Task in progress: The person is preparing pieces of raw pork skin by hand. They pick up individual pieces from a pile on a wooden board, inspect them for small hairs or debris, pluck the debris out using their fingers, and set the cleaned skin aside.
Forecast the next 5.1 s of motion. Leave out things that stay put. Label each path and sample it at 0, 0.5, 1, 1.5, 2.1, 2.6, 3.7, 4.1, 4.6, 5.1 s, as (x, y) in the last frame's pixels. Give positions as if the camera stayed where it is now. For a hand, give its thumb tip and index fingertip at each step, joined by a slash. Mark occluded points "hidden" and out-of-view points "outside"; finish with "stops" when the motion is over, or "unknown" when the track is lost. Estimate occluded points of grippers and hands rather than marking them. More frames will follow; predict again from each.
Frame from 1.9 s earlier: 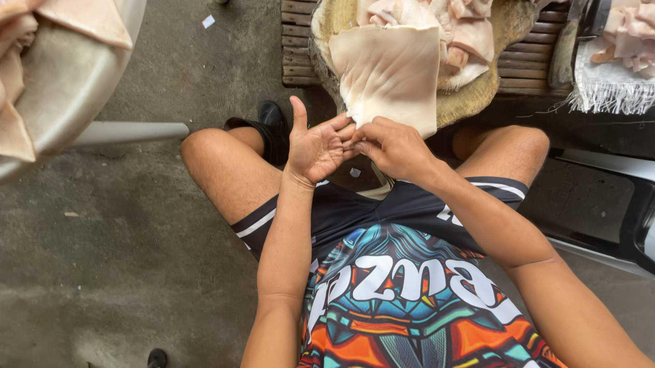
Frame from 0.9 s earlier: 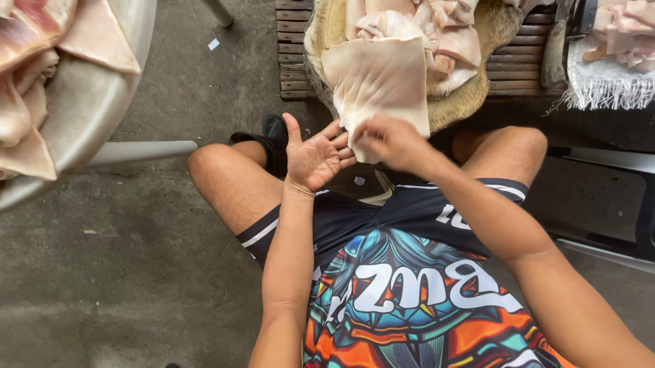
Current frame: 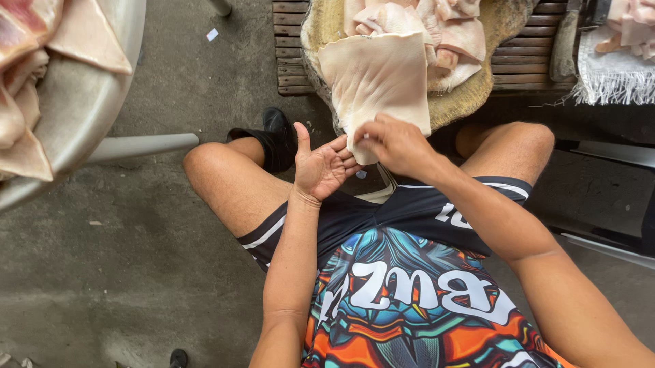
small razor blade: hidden hidden (374, 122) (364, 135) hidden hidden (385, 159) (379, 149) (372, 135) (365, 131)
left hand: (292, 125)/(363, 130) (288, 128)/(364, 131) (299, 135)/(363, 137) (300, 141)/(364, 147) (297, 140)/(365, 149) (301, 143)/(366, 141) (301, 144)/(362, 134) (299, 144)/(361, 133) (303, 147)/(361, 135) (296, 142)/(363, 127)
right hand: (361, 145)/(359, 140) (360, 160)/(358, 154) (376, 128)/(376, 124) (365, 141)/(363, 134) (361, 156)/(359, 149) (378, 156)/(376, 147) (388, 156)/(386, 151) (377, 166)/(375, 160) (378, 147)/(375, 138) (360, 142)/(356, 134)

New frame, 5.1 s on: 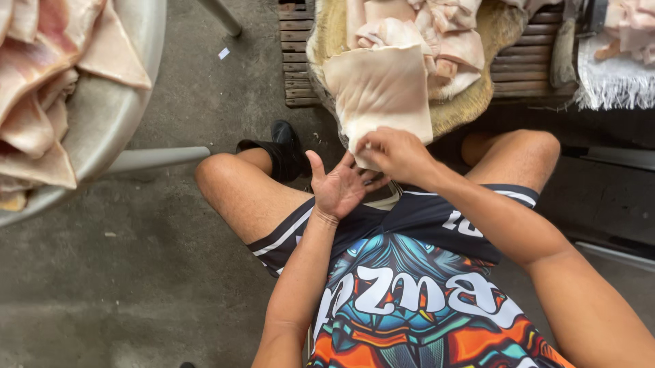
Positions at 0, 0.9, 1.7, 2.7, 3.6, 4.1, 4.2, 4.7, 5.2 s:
small razor blade: (370, 140) (356, 132) (408, 110) hidden (347, 145) (364, 107) (353, 98) hidden hidden
left hand: (304, 153)/(368, 137) (305, 150)/(370, 132) (330, 90)/(355, 98) (283, 105)/(356, 92) (347, 150)/(319, 121) (334, 157)/(329, 150) (336, 151)/(328, 151) (309, 123)/(305, 118) (304, 117)/(306, 113)
right hand: (366, 151)/(362, 144) (357, 141)/(356, 134) (408, 109)/(406, 107) (360, 125)/(360, 117) (356, 149)/(349, 145) (368, 110)/(372, 105) (357, 99)/(360, 95) (354, 94)/(356, 90) (351, 130)/(345, 128)

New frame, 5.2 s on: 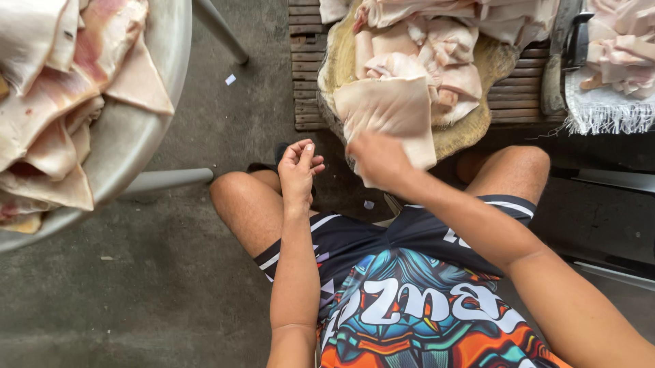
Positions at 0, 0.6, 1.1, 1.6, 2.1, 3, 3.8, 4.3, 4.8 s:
large square sheet of pork skin: (387, 119) (384, 118) (470, 30) outside outside hidden hidden hidden hidden
small piece of pork skin: hidden hidden hidden hidden hidden hidden (374, 154) (382, 169) (377, 172)
small razor blade: hidden (398, 131) (423, 106) (453, 77) (490, 42) (479, 99) (418, 152) (409, 169) (415, 182)
left hand: (311, 141)/(313, 138) (378, 132)/(372, 126) (470, 44)/(465, 13) outside (381, 98)/(375, 79) (402, 85)/(416, 72) (366, 147)/(374, 125) (363, 160)/(383, 135) (361, 154)/(377, 137)
right hand: (357, 154)/(351, 151) (403, 134)/(400, 129) (515, 45)/(509, 38) unknown

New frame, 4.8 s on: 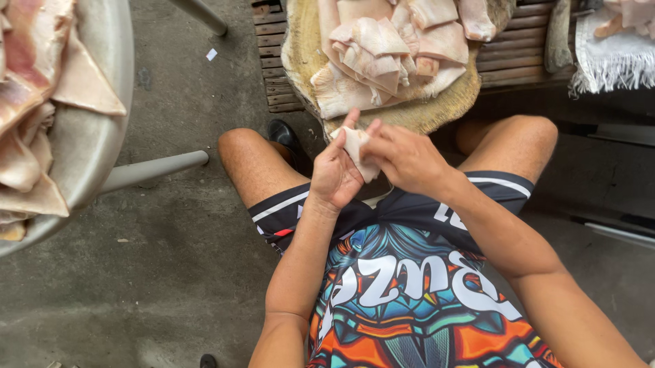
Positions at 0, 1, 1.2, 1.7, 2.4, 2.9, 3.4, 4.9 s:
small piece of pork skin: (357, 150) hidden hidden (359, 162) (349, 125) (359, 119) stops
small razor blade: (399, 158) (412, 187) (415, 188) (395, 156) hidden hidden hidden (355, 113)
left hand: (340, 131)/(358, 110) (382, 167)/(405, 98) (368, 156)/(400, 95) (357, 154)/(374, 130) (353, 116)/(349, 102) (364, 109)/(360, 95) (367, 109)/(363, 93) (373, 141)/(369, 137)
right hand: (373, 162)/(367, 155) (418, 186)/(416, 186) (420, 184)/(418, 184) (404, 153)/(398, 151) (352, 137)/(349, 130) (363, 134)/(362, 129) (367, 149)/(365, 144) (359, 116)/(361, 113)

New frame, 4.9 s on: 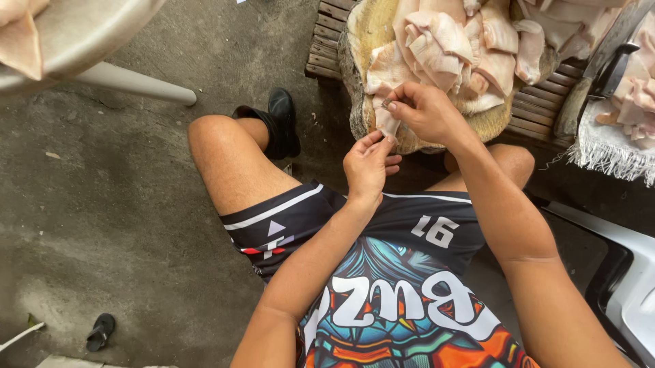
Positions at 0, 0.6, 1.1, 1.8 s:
small razor blade: (386, 104) (384, 113) (390, 110) (384, 123)
right hand: (389, 107)/(390, 106) (390, 116)/(391, 110) (393, 114)/(392, 111) (389, 128)/(388, 123)

